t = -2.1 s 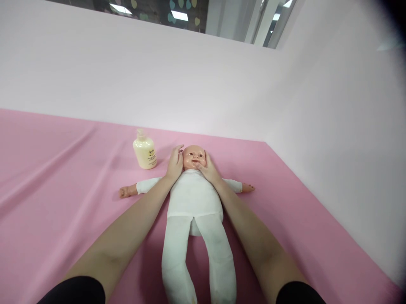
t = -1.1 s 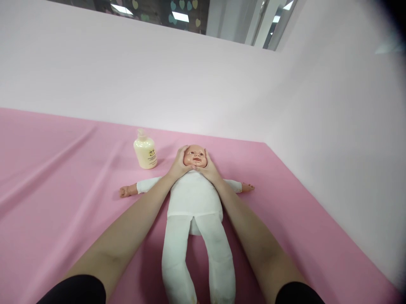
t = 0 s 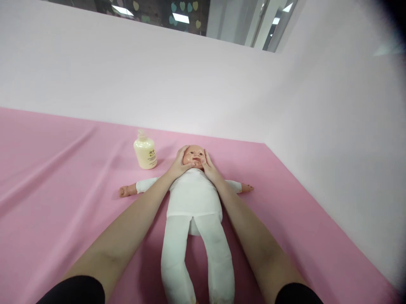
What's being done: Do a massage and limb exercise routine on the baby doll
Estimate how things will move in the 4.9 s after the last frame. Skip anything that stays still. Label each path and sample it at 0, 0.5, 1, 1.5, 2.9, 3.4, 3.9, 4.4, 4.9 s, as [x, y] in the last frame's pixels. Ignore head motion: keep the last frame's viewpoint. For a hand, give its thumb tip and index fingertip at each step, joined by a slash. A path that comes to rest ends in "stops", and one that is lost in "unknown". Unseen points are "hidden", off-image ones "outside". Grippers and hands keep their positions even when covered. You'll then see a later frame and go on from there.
left hand: [195, 163]/[189, 146] [186, 153]/[189, 147] [195, 162]/[189, 146] [195, 162]/[189, 146] [194, 163]/[190, 146] [194, 163]/[190, 146] [194, 163]/[190, 146] [195, 162]/[190, 146] [186, 154]/[190, 146]
right hand: [202, 157]/[205, 149] [205, 155]/[205, 148] [197, 160]/[205, 149] [197, 161]/[205, 149] [196, 163]/[205, 148] [196, 163]/[204, 148] [197, 163]/[205, 148] [197, 161]/[205, 148] [206, 155]/[205, 148]

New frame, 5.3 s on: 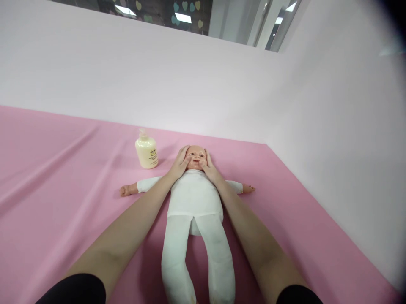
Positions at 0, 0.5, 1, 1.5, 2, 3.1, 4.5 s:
left hand: [189, 155]/[190, 146] [199, 169]/[190, 146] [199, 171]/[190, 146] [199, 170]/[191, 146] [199, 171]/[191, 146] [185, 167]/[190, 146] [188, 166]/[191, 146]
right hand: [199, 160]/[206, 148] [193, 171]/[207, 149] [197, 171]/[206, 149] [199, 171]/[206, 149] [201, 171]/[206, 149] stops

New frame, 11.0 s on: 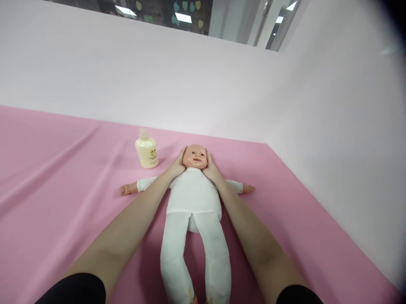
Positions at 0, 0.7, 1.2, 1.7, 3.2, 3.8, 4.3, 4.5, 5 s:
baby doll in white bodysuit: [193, 202] [194, 202] [194, 202] [194, 202] [191, 205] [194, 212] stops
right hand: [196, 166]/[207, 149] [199, 165]/[205, 149] [203, 160]/[205, 148] [205, 158]/[205, 149] [197, 191]/[199, 175] [181, 256]/[169, 234] [195, 211]/[201, 189] [188, 197]/[187, 182] [188, 191]/[185, 180]

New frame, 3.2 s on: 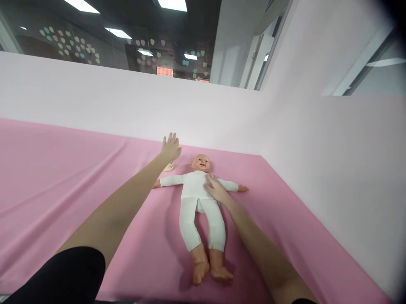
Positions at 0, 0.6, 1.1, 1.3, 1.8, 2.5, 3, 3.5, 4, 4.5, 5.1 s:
left hand: [180, 148]/[178, 140] [209, 187]/[211, 179] [202, 197]/[202, 184] [201, 201]/[206, 190] [199, 195]/[205, 194] [203, 197]/[208, 190] [207, 205]/[210, 188] [202, 193]/[205, 183] [193, 186]/[194, 178] [197, 197]/[205, 194] [199, 197]/[207, 194]
right hand: [203, 184]/[204, 174] [194, 216]/[186, 205] [202, 196]/[205, 183] [197, 187]/[196, 178] [197, 183]/[194, 177] [196, 207]/[197, 192] [196, 192]/[193, 180] [202, 186]/[204, 176] [192, 197]/[189, 188] [195, 188]/[189, 184] [202, 185]/[202, 177]

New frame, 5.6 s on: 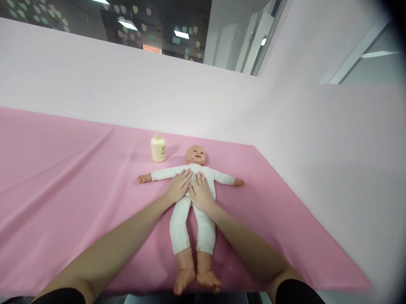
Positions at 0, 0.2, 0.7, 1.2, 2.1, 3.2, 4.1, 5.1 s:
left hand: [189, 181]/[193, 173] [190, 184]/[195, 177] [193, 189]/[200, 187] [191, 184]/[198, 181] [187, 180]/[188, 171] [172, 174]/[172, 169] [177, 176]/[178, 170] [212, 242]/[226, 230]
right hand: [190, 186]/[194, 174] [188, 186]/[186, 173] [193, 176]/[189, 170] [195, 181]/[202, 171] [195, 179]/[196, 168] [216, 174]/[221, 170] [187, 187]/[185, 178] [203, 175]/[204, 167]

